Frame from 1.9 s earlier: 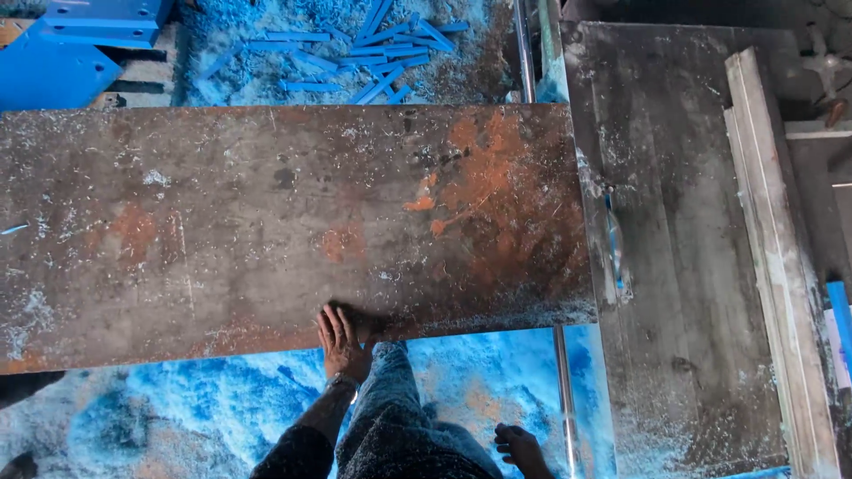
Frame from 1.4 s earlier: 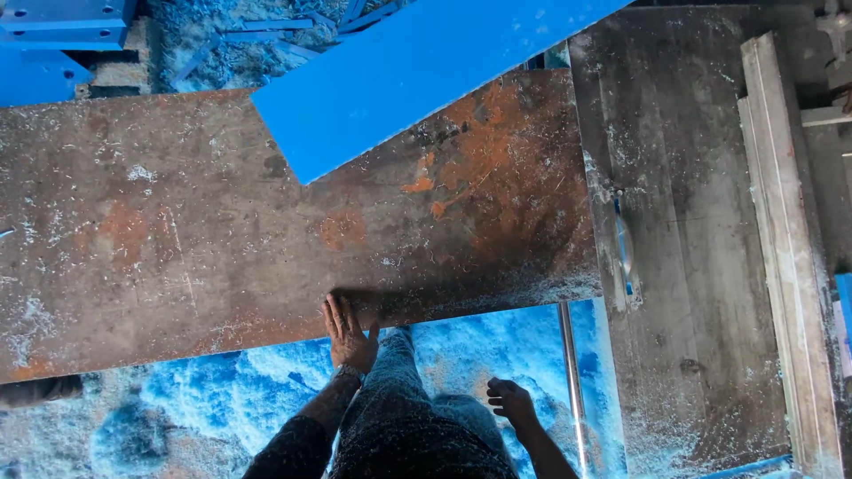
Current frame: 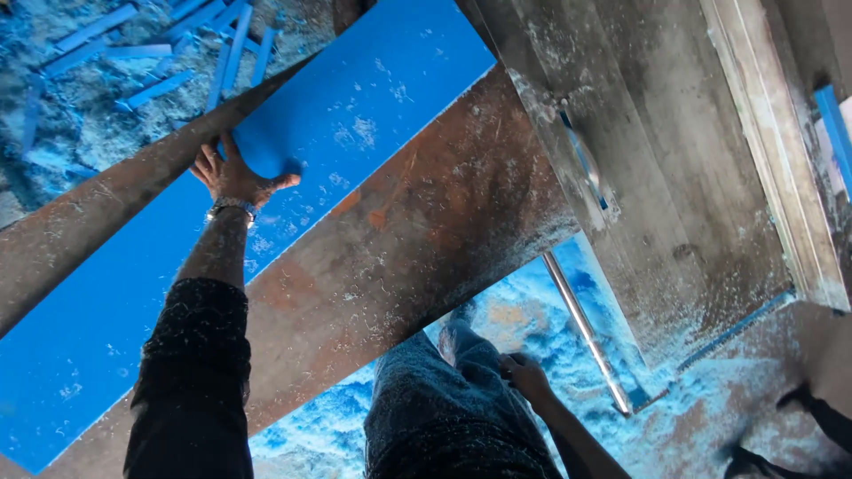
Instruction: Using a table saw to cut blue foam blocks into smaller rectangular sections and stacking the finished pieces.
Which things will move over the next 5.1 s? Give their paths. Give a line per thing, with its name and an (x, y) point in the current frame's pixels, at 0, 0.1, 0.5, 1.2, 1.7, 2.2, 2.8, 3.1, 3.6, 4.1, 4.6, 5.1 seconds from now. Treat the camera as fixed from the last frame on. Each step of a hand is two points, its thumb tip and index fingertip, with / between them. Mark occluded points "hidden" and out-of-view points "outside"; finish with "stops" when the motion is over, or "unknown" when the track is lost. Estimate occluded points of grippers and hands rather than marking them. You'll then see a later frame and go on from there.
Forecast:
long blue foam board: (226, 233) (222, 239) (268, 298) (415, 391) (449, 430) (462, 438) (525, 394) (579, 355) (612, 343) (519, 329) (557, 336) (503, 322)
rusty metal sliding saw table: (273, 259) (273, 259) (282, 288) (337, 325) (345, 362) stops
left hand: (298, 178)/(221, 132) (302, 186)/(227, 140) (340, 244)/(276, 194) (421, 350)/(372, 306) (516, 372)/(485, 341) (402, 428)/(372, 413) (490, 335)/(469, 334) (511, 301)/(491, 305) (510, 335)/(494, 326) (361, 435)/(335, 463) (295, 447)/(291, 453) unknown
right hand: (506, 356)/(500, 363) (503, 358)/(495, 365) (485, 326)/(485, 328) (516, 400)/(521, 399) (535, 396)/(534, 398) (527, 402)/(524, 412) (567, 359)/(565, 373) (609, 346)/(610, 357) (752, 173)/(733, 169) (731, 294)/(718, 298) (707, 261)/(697, 274) (709, 234)/(699, 252)

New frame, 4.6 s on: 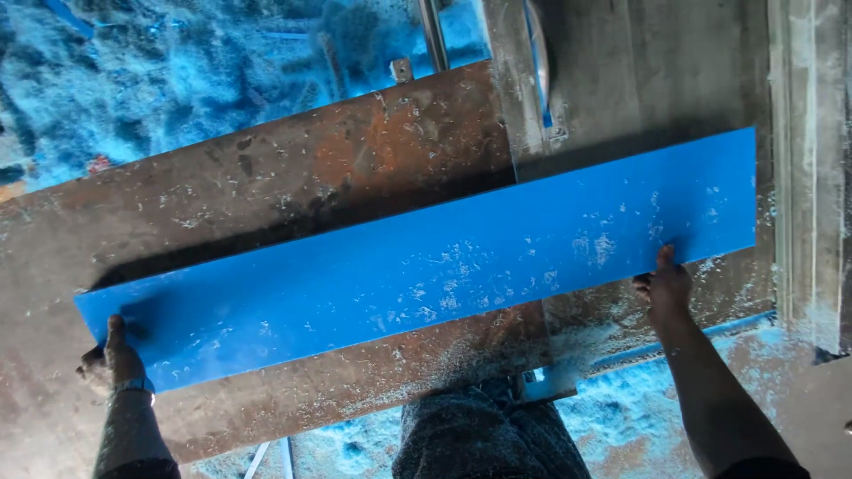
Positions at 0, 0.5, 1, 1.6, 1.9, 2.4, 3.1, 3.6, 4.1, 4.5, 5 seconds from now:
long blue foam board: (426, 263) (401, 255) (417, 247) (435, 234) (439, 237) (427, 247) (441, 237) (428, 239) (438, 240) (441, 236) (448, 234)
rusty metal sliding saw table: (246, 279) (246, 279) (246, 279) (246, 279) (246, 279) (246, 279) (246, 279) (251, 255) (235, 264) stops
right hand: (670, 246)/(653, 262) (685, 214)/(668, 238) (691, 211)/(673, 233) (672, 218)/(685, 239) (632, 258)/(657, 189) (634, 238)/(663, 186) stops

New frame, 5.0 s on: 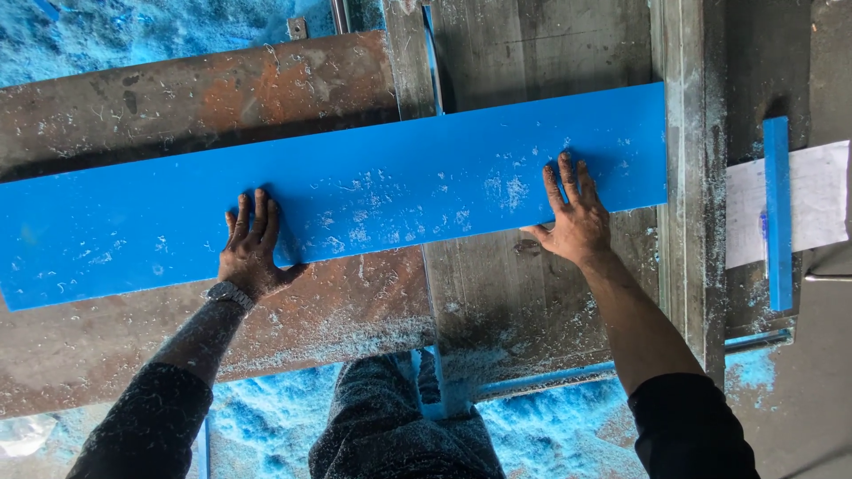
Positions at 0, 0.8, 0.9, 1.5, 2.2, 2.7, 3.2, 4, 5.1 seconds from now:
long blue foam board: (339, 194) (337, 193) (339, 190) (349, 190) (348, 189) (352, 183) (349, 182) (199, 273) (396, 244)
rectangular blue foam block: hidden hidden hidden hidden hidden hidden (559, 194) (93, 226) (93, 226)
rusty metal sliding saw table: (153, 220) (158, 213) (162, 209) (199, 203) (169, 212) (177, 205) (180, 206) (140, 213) (160, 228)
left hand: (301, 261)/(273, 202) (300, 261)/(273, 201) (300, 261)/(273, 201) (305, 259)/(272, 199) (302, 260)/(274, 198) (304, 259)/(273, 196) (302, 255)/(272, 196) (266, 327)/(248, 276) (464, 306)/(457, 251)
right hand: (530, 224)/(545, 169) (530, 224)/(546, 169) (530, 224)/(546, 169) (520, 220)/(545, 166) (527, 223)/(548, 167) (526, 220)/(548, 164) (524, 215)/(547, 158) (587, 153)/(603, 139) (584, 280)/(621, 263)

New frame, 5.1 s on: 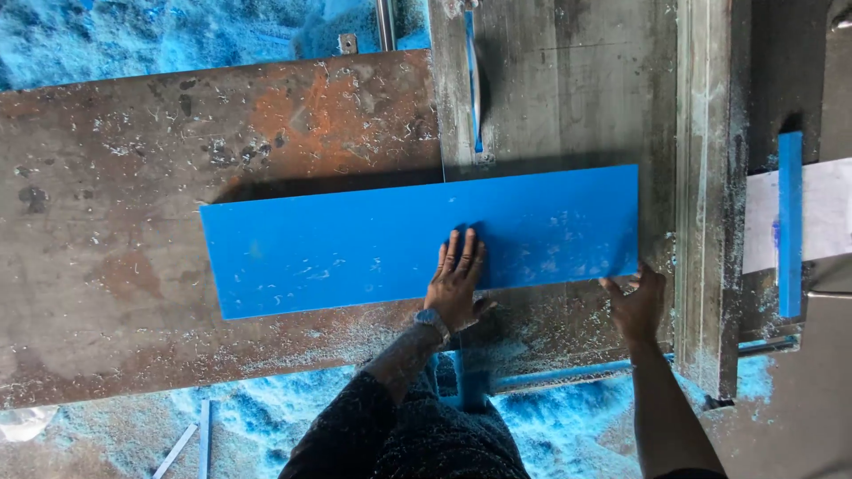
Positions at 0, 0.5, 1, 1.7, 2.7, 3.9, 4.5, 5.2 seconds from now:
long blue foam board: (426, 242) (453, 228) (469, 217) (465, 215) (471, 216) (479, 212) stops
rusty metal sliding saw table: (166, 229) (166, 229) (166, 229) (166, 229) (166, 229) (185, 222) (179, 214) (188, 208)
left hand: (488, 303)/(485, 249) (285, 279)/(244, 286) (304, 277)/(266, 278) (301, 276)/(270, 278) (374, 281)/(357, 228) (369, 281)/(354, 228) stops
right hand: (599, 283)/(634, 268) (601, 256)/(597, 273) (620, 239)/(616, 256) (617, 244)/(609, 250) (596, 257)/(619, 203) stops

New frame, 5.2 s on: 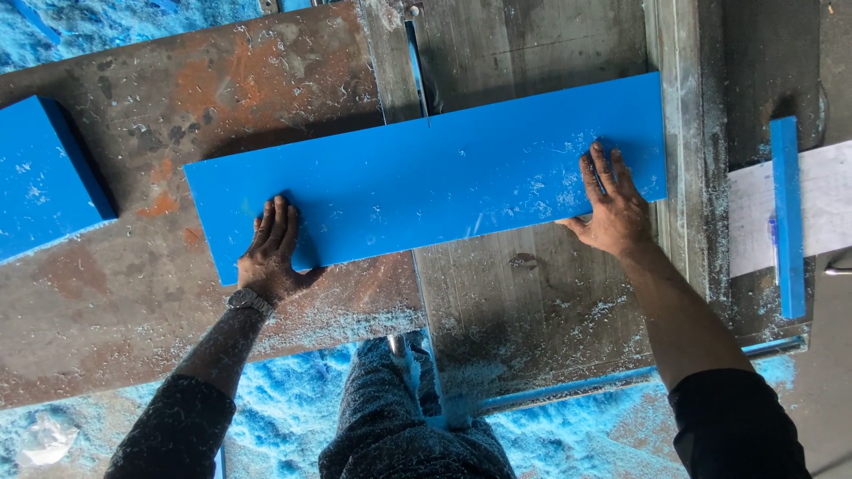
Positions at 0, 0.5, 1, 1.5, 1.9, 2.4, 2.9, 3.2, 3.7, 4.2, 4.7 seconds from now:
long blue foam board: (430, 180) (417, 180) (429, 179) (429, 178) (430, 177) (316, 194) (285, 207) (272, 257) (292, 298) (301, 295) (425, 256)
rectangular blue foam block: hidden hidden hidden hidden hidden (552, 155) (529, 106) (80, 126) stops
rusty metal sliding saw table: (140, 202) (188, 186) (156, 189) (147, 193) (151, 195) (162, 203) (152, 204) (151, 205) (134, 208) (149, 223) (149, 223)
left hand: (318, 264)/(293, 206) (318, 265)/(293, 205) (320, 263)/(291, 205) (319, 263)/(292, 204) (319, 264)/(292, 203) (326, 261)/(292, 206) (294, 273)/(261, 218) (283, 316)/(253, 272) (288, 356)/(267, 315) (240, 312)/(192, 320) (344, 267)/(309, 247)
right hand: (563, 214)/(583, 159) (561, 215)/(582, 157) (567, 215)/(583, 158) (563, 215)/(585, 159) (565, 214)/(585, 157) (559, 215)/(585, 155) (543, 146)/(557, 93) (583, 131)/(590, 111) (485, 328)/(498, 295) (409, 325)/(421, 289) (522, 307)/(539, 291)

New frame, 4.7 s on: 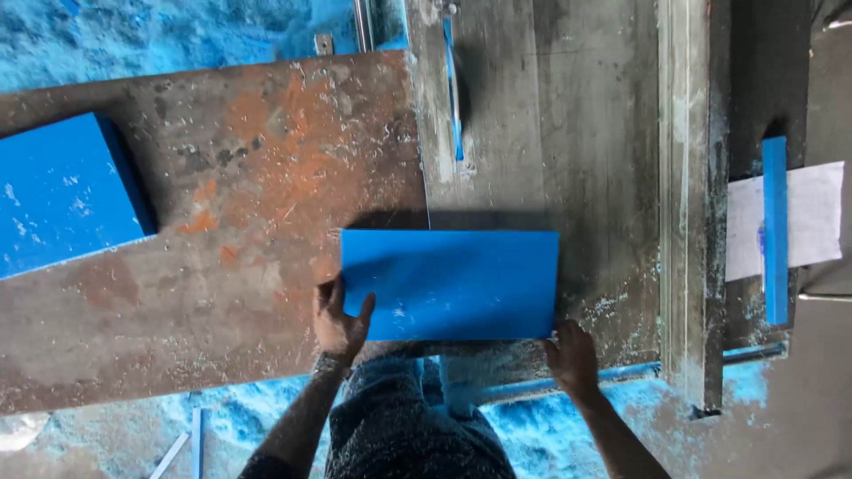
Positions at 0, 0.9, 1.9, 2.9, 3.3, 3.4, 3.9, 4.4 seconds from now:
long blue foam board: (449, 283) (564, 203) (562, 196) (567, 193) (564, 189) (562, 188) (564, 172) (566, 159)
rusty metal sliding saw table: (153, 233) (153, 233) (153, 233) (153, 233) (153, 233) (153, 233) (196, 212) (195, 209)
left hand: (376, 292)/(343, 271) (489, 253)/(455, 214) (494, 269)/(458, 225) (489, 268)/(458, 223) (482, 267)/(456, 227) (470, 273)/(449, 237) (422, 312)/(388, 249) (418, 316)/(386, 249)
right hand: (534, 336)/(549, 321) (612, 248)/(614, 257) (592, 244)/(604, 251) (528, 258)/(549, 186) (532, 254)/(555, 182) (532, 254)/(556, 182) (532, 240)/(556, 168) (530, 223)/(556, 152)

